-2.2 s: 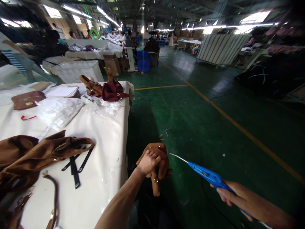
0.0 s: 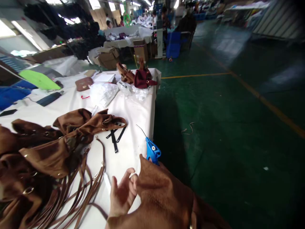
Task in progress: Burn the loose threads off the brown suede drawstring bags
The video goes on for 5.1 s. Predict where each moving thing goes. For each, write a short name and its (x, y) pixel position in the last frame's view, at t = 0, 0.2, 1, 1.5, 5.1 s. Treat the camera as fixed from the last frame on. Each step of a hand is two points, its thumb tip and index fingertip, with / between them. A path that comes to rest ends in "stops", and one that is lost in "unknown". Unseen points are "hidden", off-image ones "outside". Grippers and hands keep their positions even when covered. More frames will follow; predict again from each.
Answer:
blue air gun with thin metal nozzle: hidden (141, 155) (223, 161) (207, 169) hidden
brown suede drawstring bag: (167, 200) (152, 210) (142, 145) (140, 142) hidden
left hand: (113, 180)/(130, 176) (98, 190)/(121, 173) (131, 143)/(132, 140) (127, 141)/(127, 137) outside

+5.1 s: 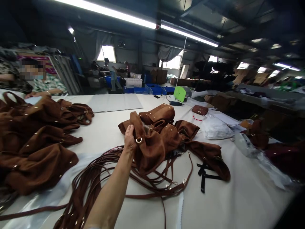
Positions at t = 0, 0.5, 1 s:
brown suede drawstring bag: (149, 148) (189, 197) outside
left hand: (134, 125)/(137, 125) (175, 153)/(180, 153) outside

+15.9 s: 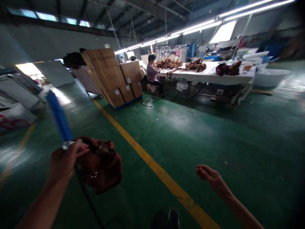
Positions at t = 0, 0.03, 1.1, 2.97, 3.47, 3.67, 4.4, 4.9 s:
blue air gun with thin metal nozzle: (59, 118) (78, 113) (172, 84) (195, 85) (193, 83) (189, 83) (197, 82) (198, 80)
brown suede drawstring bag: (100, 165) (108, 160) (167, 89) hidden (173, 83) (176, 81) (191, 76) (195, 77)
left hand: (95, 132)/(98, 138) (95, 132)/(98, 138) (172, 88)/(171, 91) unknown
right hand: (199, 170)/(195, 168) (193, 164)/(190, 163) (173, 87)/(173, 89) (194, 85)/(194, 87) (192, 83)/(192, 85) (189, 82)/(189, 85) (195, 81)/(195, 83) (197, 79)/(197, 81)

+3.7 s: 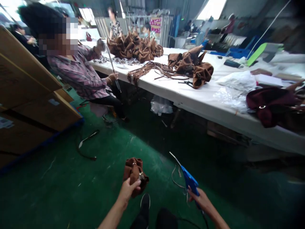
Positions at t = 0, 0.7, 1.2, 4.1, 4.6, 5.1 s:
blue air gun with thin metal nozzle: (190, 181) (215, 176) (216, 160) hidden (219, 145) (211, 148)
brown suede drawstring bag: (135, 175) (193, 134) (198, 124) hidden hidden hidden
brown suede drawstring bag: (202, 75) (202, 75) (202, 75) hidden hidden (202, 126)
left hand: (141, 181)/(140, 179) (191, 135)/(189, 132) (197, 134)/(199, 134) unknown
right hand: (189, 190)/(188, 191) (214, 179)/(210, 183) (217, 163)/(215, 169) unknown

